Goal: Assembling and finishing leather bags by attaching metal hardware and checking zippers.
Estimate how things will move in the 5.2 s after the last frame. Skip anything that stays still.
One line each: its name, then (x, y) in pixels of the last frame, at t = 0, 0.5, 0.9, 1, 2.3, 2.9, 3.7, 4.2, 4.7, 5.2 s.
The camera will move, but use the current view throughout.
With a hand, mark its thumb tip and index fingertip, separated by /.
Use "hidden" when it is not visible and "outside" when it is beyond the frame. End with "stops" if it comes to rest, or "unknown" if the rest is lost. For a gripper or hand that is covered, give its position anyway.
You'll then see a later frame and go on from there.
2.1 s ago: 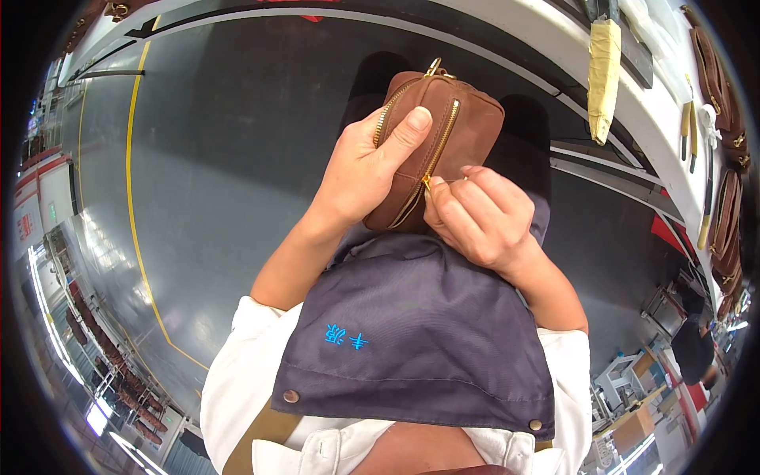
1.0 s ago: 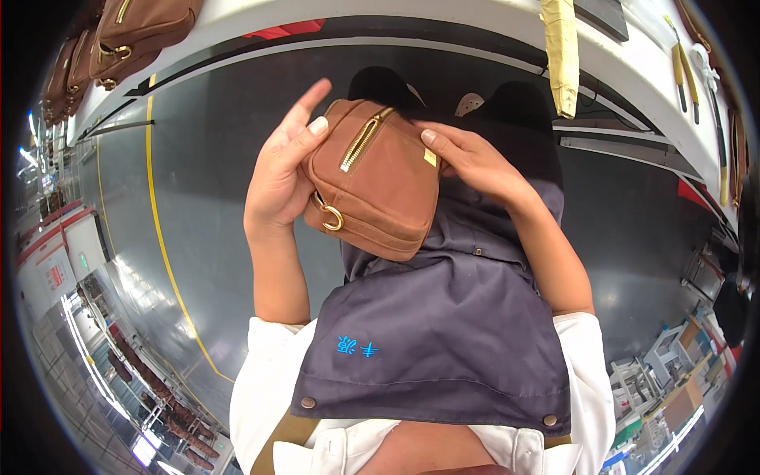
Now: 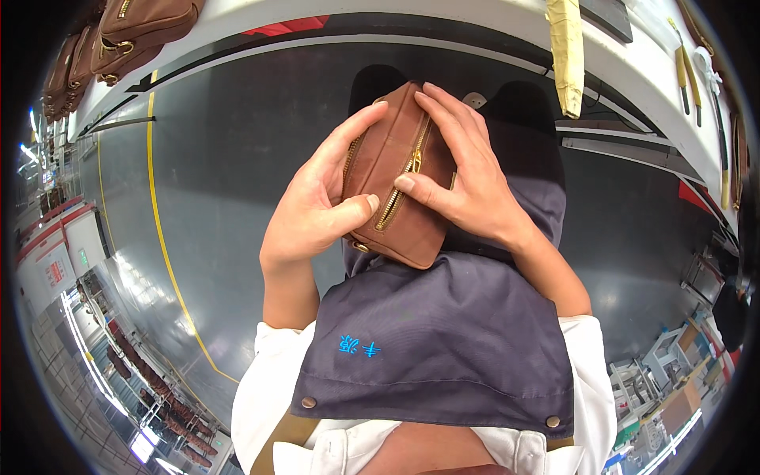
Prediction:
brown leather zip bag: (398, 176) (401, 175) (382, 158) (344, 127) outside stops
brown leather zip bag: hidden hidden hidden hidden hidden (565, 232) (489, 170) (421, 171) (428, 153) (422, 156)
left hand: (369, 202)/(379, 108) (369, 199)/(377, 110) (337, 193)/(355, 145) (283, 193)/(291, 160) (425, 143)/(438, 137) (528, 213)/(559, 182) (476, 110)/(464, 122) (405, 130)/(413, 120) (415, 154)/(413, 139) (433, 155)/(414, 141)
right hand: (398, 186)/(423, 98) (440, 133)/(450, 88) (463, 123)/(459, 104) (480, 117)/(475, 101) unknown

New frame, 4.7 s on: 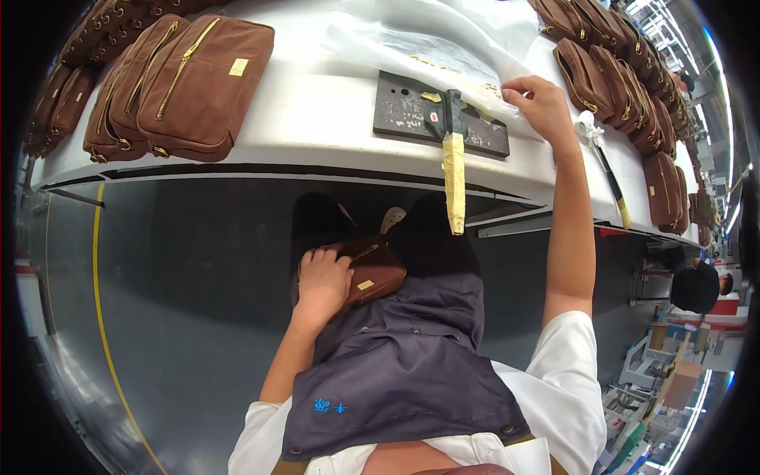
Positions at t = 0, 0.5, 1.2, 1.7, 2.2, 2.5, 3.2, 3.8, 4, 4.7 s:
brown leather zip bag: (362, 270) (357, 272) (360, 272) (360, 275) (354, 263) (357, 256) (354, 252) (406, 236) (421, 243) (421, 247)
gold metal zipper pull: hidden (498, 95) (480, 133) (482, 133) (446, 237) (406, 250) (399, 248) (421, 257) (431, 263) (449, 225)
left hand: (351, 271)/(348, 259) (366, 271)/(349, 261) (377, 283)/(369, 274) (384, 280)/(380, 264) (384, 261)/(379, 253) (398, 257)/(386, 254) (402, 256)/(400, 241) (418, 266)/(416, 259) (429, 266)/(428, 258) (452, 211)/(442, 203)
right hand: (506, 93)/(506, 86) (504, 95)/(506, 93) (495, 140)/(493, 127) (483, 151)/(485, 128) (452, 238)/(449, 230) (416, 254)/(411, 244) (409, 251)/(409, 243) (438, 230)/(440, 222) (460, 231)/(461, 226) (464, 191)/(457, 191)

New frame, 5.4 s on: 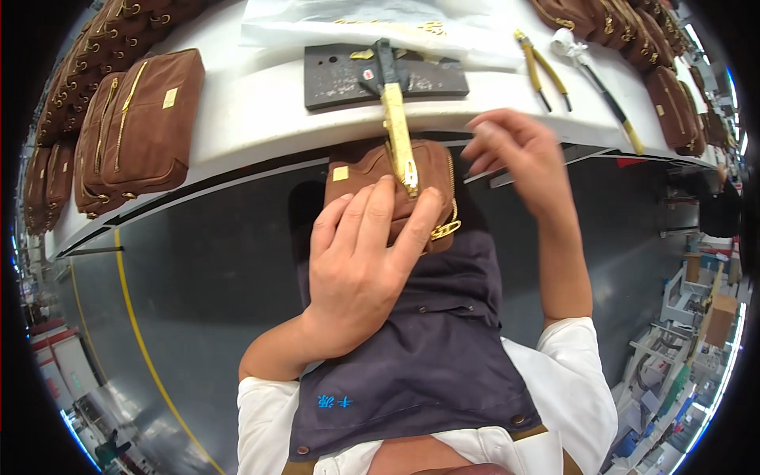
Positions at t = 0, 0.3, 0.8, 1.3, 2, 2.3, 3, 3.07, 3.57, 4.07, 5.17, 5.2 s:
brown leather zip bag: (389, 192) (396, 191) (394, 195) (394, 190) (394, 195) (395, 193) (396, 194) (396, 194) (401, 191) (406, 191) (412, 241) (414, 241)
hammer with white-wrapped head: (596, 83) (597, 79) (597, 109) (535, 160) (550, 166) (586, 156) (540, 183) (565, 171) (612, 101) (608, 70) stops
gold metal zipper pull: (410, 178) (417, 173) (419, 174) (430, 164) (431, 167) (432, 164) (430, 167) (431, 167) (418, 171) (398, 177) (436, 205) (437, 205)
left hand: (413, 234)/(429, 192) (415, 231)/(433, 191) (413, 240)/(435, 194) (422, 227)/(442, 185) (420, 229)/(445, 189) (419, 229)/(447, 188) (421, 233)/(441, 194) (421, 230)/(440, 192) (417, 236)/(441, 193) (399, 241)/(425, 198) (406, 224)/(408, 215) (405, 222)/(409, 214)
right hand: (490, 121)/(481, 118) (604, 94)/(607, 89) (613, 128)/(586, 138) (574, 196)/(560, 150) (588, 205)/(577, 161) (589, 202)/(580, 161) (569, 203)/(552, 165) (574, 198)/(561, 161) (628, 130)/(630, 112) (548, 104)/(541, 102) (429, 235)/(439, 201) (430, 230)/(441, 197)

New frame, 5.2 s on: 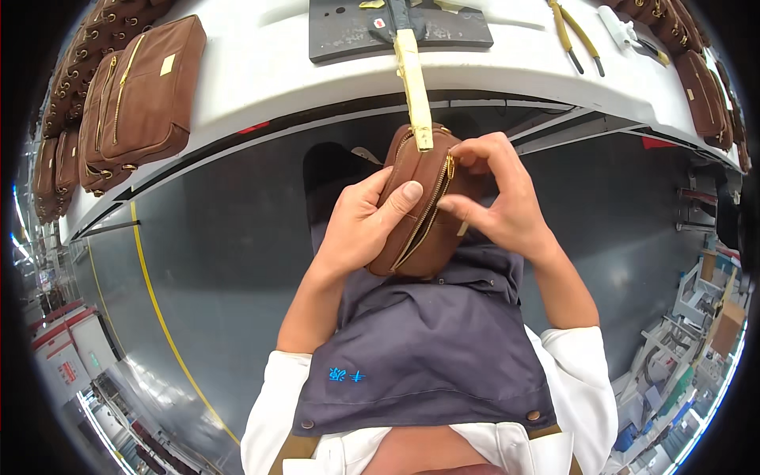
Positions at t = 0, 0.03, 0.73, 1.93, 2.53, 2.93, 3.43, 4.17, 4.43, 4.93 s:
brown leather zip bag: (425, 204) (427, 204) (417, 193) (421, 204) (406, 205) (397, 206) (400, 202) (384, 236) (376, 247) (390, 261)
yellow-handled pliers: (572, 33) (572, 33) (572, 33) (572, 33) (572, 33) (572, 33) (572, 33) (575, 21) (610, 38) (446, 222)
gold metal zipper pull: (451, 165) (452, 165) (405, 219) (414, 210) (409, 183) (394, 172) (391, 166) (350, 238) (359, 244) (386, 257)
left hand: (418, 185)/(421, 176) (417, 183)/(422, 174) (390, 160)/(410, 155) (408, 211)/(404, 163) (392, 179)/(398, 157) (351, 165)/(369, 154) (367, 174)/(374, 151) (341, 224)/(357, 223) (356, 260)/(373, 200) (388, 286)/(412, 201)
right hand: (444, 198)/(455, 160) (445, 192)/(456, 157) (413, 211)/(417, 211) (439, 155)/(439, 136) (422, 194)/(419, 178) (415, 160)/(398, 161) (432, 163)/(426, 147) (589, 41)/(594, 34) (621, 86)/(606, 79) (492, 200)/(476, 187)

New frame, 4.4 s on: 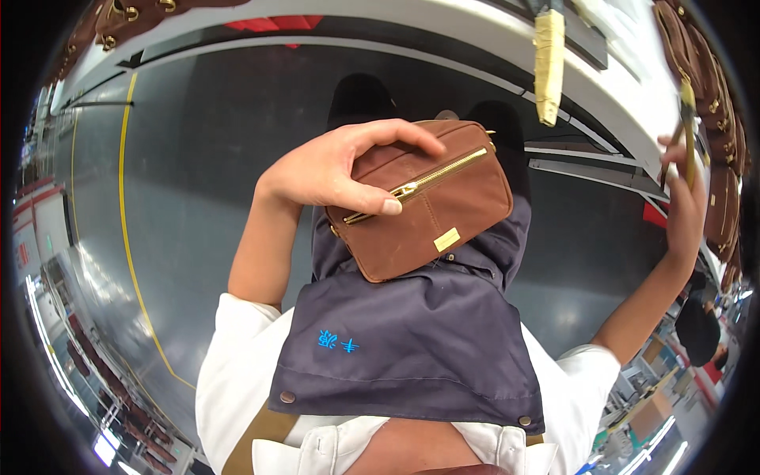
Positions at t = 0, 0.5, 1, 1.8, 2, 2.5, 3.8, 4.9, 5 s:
brown leather zip bag: (422, 199) (431, 220) (432, 224) (439, 223) (440, 222) (438, 196) (418, 180) (429, 162) (431, 160)
yellow-handled pliers: (684, 131) (497, 204) (488, 205) (490, 212) (570, 187) (655, 96) stops
gold metal zipper pull: (405, 190) (429, 214) (431, 219) (439, 221) (432, 220) (430, 177) (429, 173) (432, 185) (426, 186)
left hand: (400, 205)/(434, 152) (424, 244)/(471, 169) (429, 247)/(479, 176) (433, 250)/(484, 182) (422, 249)/(471, 182) (424, 147)/(448, 140) (420, 155)/(439, 132) (406, 172)/(410, 99) (402, 178)/(406, 105)
right hand: (671, 168)/(662, 156) (534, 203)/(527, 185) (530, 204)/(526, 186) (533, 209)/(533, 195) (595, 182)/(600, 169) (564, 159)/(566, 134) (466, 167)/(462, 153) (422, 187)/(447, 175) (425, 193)/(448, 185)

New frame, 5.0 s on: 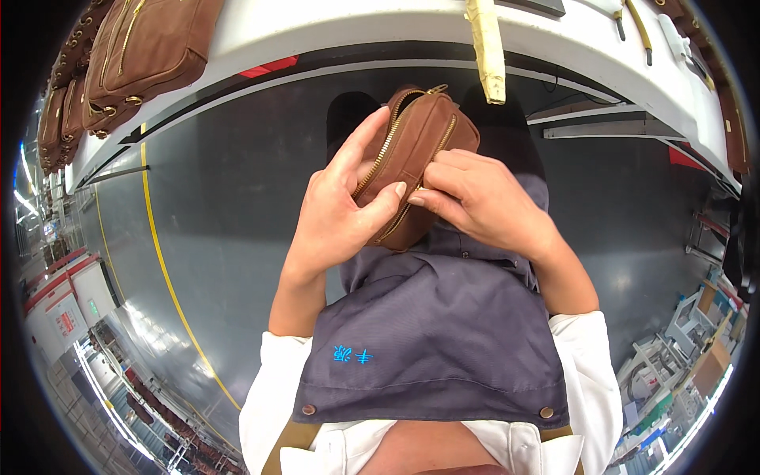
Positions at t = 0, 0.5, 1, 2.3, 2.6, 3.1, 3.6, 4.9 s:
brown leather zip bag: (157, 43) (157, 43) (157, 43) (157, 43) outside outside outside outside
brown leather zip bag: (418, 164) (402, 165) (391, 165) outside outside outside outside outside
brown leather zip bag: (95, 78) (95, 78) (95, 78) (95, 78) (95, 78) (95, 78) (95, 78) (124, 31)
brown leather zip bag: hidden hidden hidden (113, 82) (113, 82) (113, 82) (113, 82) (159, 67)
gold metal zipper pull: (420, 190) (435, 159) (445, 172) hidden hidden hidden hidden hidden
left hand: (393, 189)/(379, 117) (409, 206)/(410, 167) (398, 221)/(406, 192) outside outside outside (234, 31)/outside (149, 87)/(161, 69)
right hand: (420, 198)/(442, 184) (439, 170)/(443, 155) (441, 171)/(441, 160) (248, 28)/outside outside outside outside (184, 45)/outside

